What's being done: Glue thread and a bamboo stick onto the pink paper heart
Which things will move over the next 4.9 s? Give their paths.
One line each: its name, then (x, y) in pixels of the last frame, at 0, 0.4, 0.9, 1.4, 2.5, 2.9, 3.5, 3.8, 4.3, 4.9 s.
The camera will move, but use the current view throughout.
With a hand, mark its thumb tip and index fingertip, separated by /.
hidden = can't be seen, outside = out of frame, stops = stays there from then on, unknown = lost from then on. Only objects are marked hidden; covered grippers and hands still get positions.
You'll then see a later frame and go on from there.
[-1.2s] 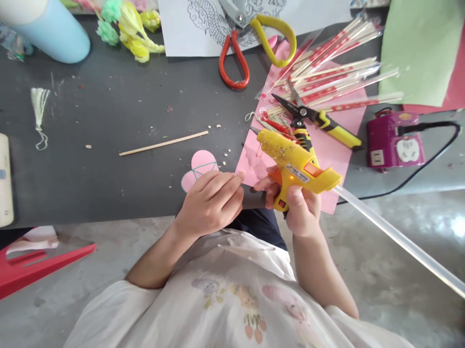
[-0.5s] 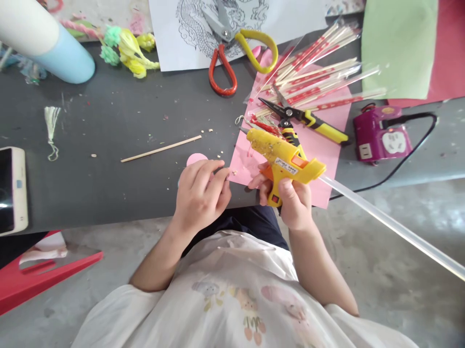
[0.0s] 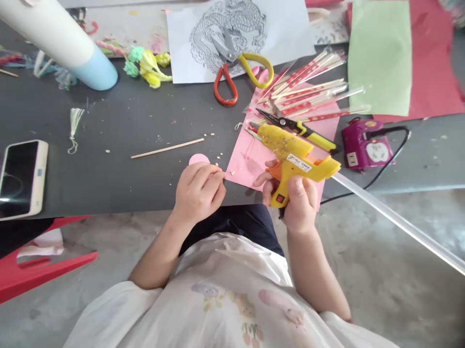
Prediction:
yellow hot glue gun: (293, 159) (288, 164) (284, 164) (284, 163) (321, 183) (316, 188) (307, 198) (305, 199) (297, 199) (282, 202)
left hand: (218, 182)/(227, 177) (222, 185)/(232, 181) (223, 185)/(233, 179) (196, 175)/(207, 173) (206, 162)/(213, 165) (213, 163)/(211, 167) (222, 199)/(218, 199) (226, 210)/(224, 208) (217, 196)/(208, 198) (212, 194)/(210, 193)
right hand: (295, 175)/(269, 168) (289, 177)/(266, 170) (285, 177)/(263, 170) (285, 176)/(263, 171) (319, 201)/(292, 183) (312, 207)/(288, 189) (305, 221)/(281, 198) (304, 221)/(279, 197) (295, 218)/(273, 201) (278, 218)/(265, 210)

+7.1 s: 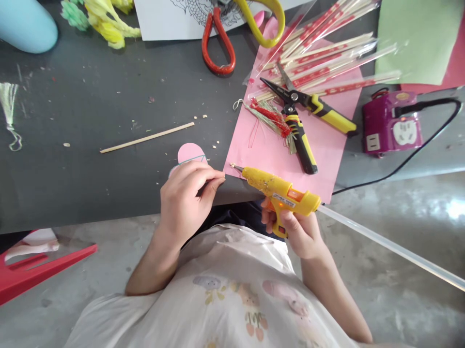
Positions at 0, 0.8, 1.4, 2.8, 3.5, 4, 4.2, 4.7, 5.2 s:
yellow hot glue gun: (281, 195) (281, 195) (281, 195) (297, 192) (301, 162) (294, 149) (295, 149) (289, 149) (286, 149)
left hand: (219, 178)/(223, 178) (222, 180)/(226, 179) (220, 181)/(225, 180) (231, 176)/(233, 176) (230, 178)/(233, 176) (231, 183)/(238, 173) (230, 182)/(237, 173) (231, 183)/(235, 177) (230, 174)/(229, 173)
right hand: (281, 212)/(263, 209) (281, 210)/(263, 210) (279, 210)/(265, 214) (299, 211)/(272, 203) (259, 188)/(266, 180) (256, 174)/(260, 171) (257, 175)/(261, 173) (255, 175)/(258, 171) (255, 174)/(257, 174)

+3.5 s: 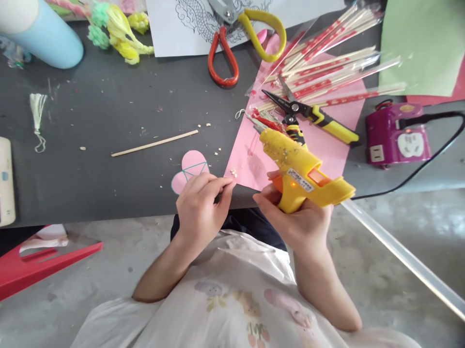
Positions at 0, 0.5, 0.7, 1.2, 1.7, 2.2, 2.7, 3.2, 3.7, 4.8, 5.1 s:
yellow hot glue gun: (299, 171) (293, 158) (294, 159) (289, 159) (285, 158) (282, 160) (281, 159) (283, 161) (260, 154) (264, 156) (261, 152)
left hand: (231, 184)/(233, 183) (231, 189)/(238, 179) (230, 188)/(237, 180) (231, 189)/(236, 184) (230, 180)/(229, 179) (231, 183)/(234, 183) (233, 191)/(239, 189) (234, 199)/(242, 193) (217, 188)/(224, 182) (218, 189)/(223, 182) (222, 193)/(230, 182)
right hand: (258, 195)/(265, 187) (256, 181)/(260, 179) (256, 182)/(260, 180) (255, 182)/(258, 179) (255, 181)/(256, 181) (253, 182)/(254, 181) (246, 188)/(246, 183) (245, 191)/(249, 175) (239, 177)/(246, 176) (240, 175)/(248, 170) (239, 173)/(246, 168)

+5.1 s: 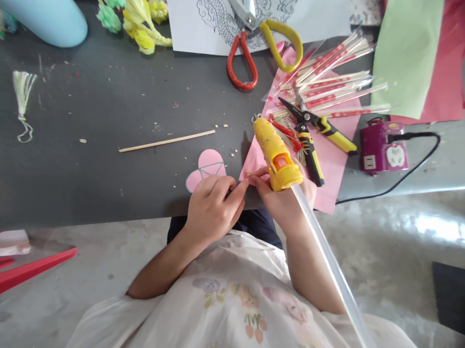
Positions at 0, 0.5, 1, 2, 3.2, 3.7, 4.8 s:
yellow hot glue gun: (276, 155) (272, 153) (281, 164) (278, 164) (280, 165) (297, 163) (304, 162)
left hand: (238, 194)/(248, 182) (239, 193)/(247, 183) (238, 193)/(247, 183) (238, 191)/(251, 175) (238, 190)/(248, 172) (236, 190)/(248, 175) (228, 165)/(230, 160)
right hand: (254, 174)/(259, 169) (255, 175)/(265, 158) (256, 179)/(261, 171) (259, 178)/(258, 173) (259, 180)/(257, 173) (264, 178)/(265, 173) (274, 180)/(272, 175)

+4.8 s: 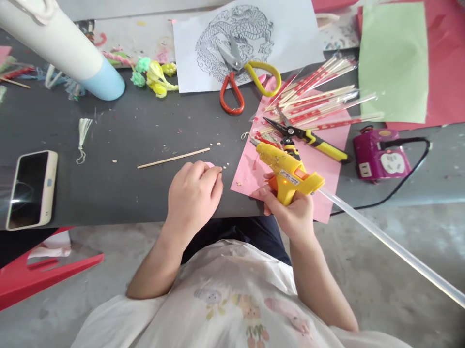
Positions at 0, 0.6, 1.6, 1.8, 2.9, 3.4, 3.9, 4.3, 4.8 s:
yellow hot glue gun: (286, 172) (286, 172) (285, 171) (288, 172) (323, 183) (331, 195) (319, 193) (313, 191) (312, 191)
tiny bamboo piece: (218, 144) hidden (239, 164) (244, 173) (267, 217) (264, 226) stops
left hand: (218, 176)/(221, 172) (218, 141)/(218, 148) (253, 163)/(238, 172) (251, 174)/(243, 174) (261, 220)/(263, 219) (260, 226)/(258, 225) (252, 225)/(258, 229) stops
right hand: (260, 189)/(261, 184) (260, 190)/(260, 187) (260, 189)/(261, 183) (260, 189)/(262, 182) (267, 216)/(280, 190) (265, 222)/(281, 203) (264, 225)/(274, 199) stops

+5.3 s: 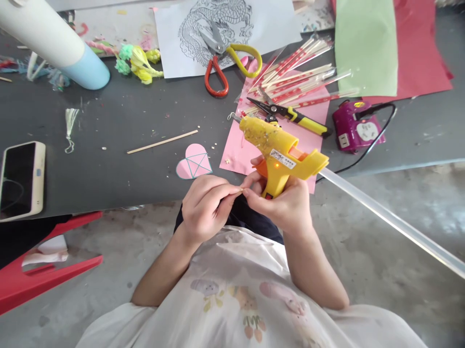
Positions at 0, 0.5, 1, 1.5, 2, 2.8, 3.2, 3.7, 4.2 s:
yellow hot glue gun: (280, 152) (280, 152) (277, 155) (276, 159) (285, 160) (303, 162) (344, 165) (318, 119) (299, 112)
long bamboo stick: (163, 142) (163, 142) (163, 142) (163, 142) (163, 142) (163, 142) (163, 142) (163, 142) (183, 134)
left hand: (235, 192)/(240, 192) (236, 192)/(239, 189) (232, 191)/(235, 190) (231, 195)/(234, 194) (214, 176)/(216, 179) (203, 144)/(205, 148) (199, 145)/(201, 150) (188, 148)/(189, 153) (173, 137)/(178, 138)
right hand: (242, 192)/(249, 167) (243, 190)/(251, 166) (242, 192)/(248, 168) (242, 191)/(247, 176) (253, 186)/(259, 170) (274, 180)/(276, 170) (330, 183)/(330, 169) (339, 141)/(334, 132) (315, 133)/(319, 111)

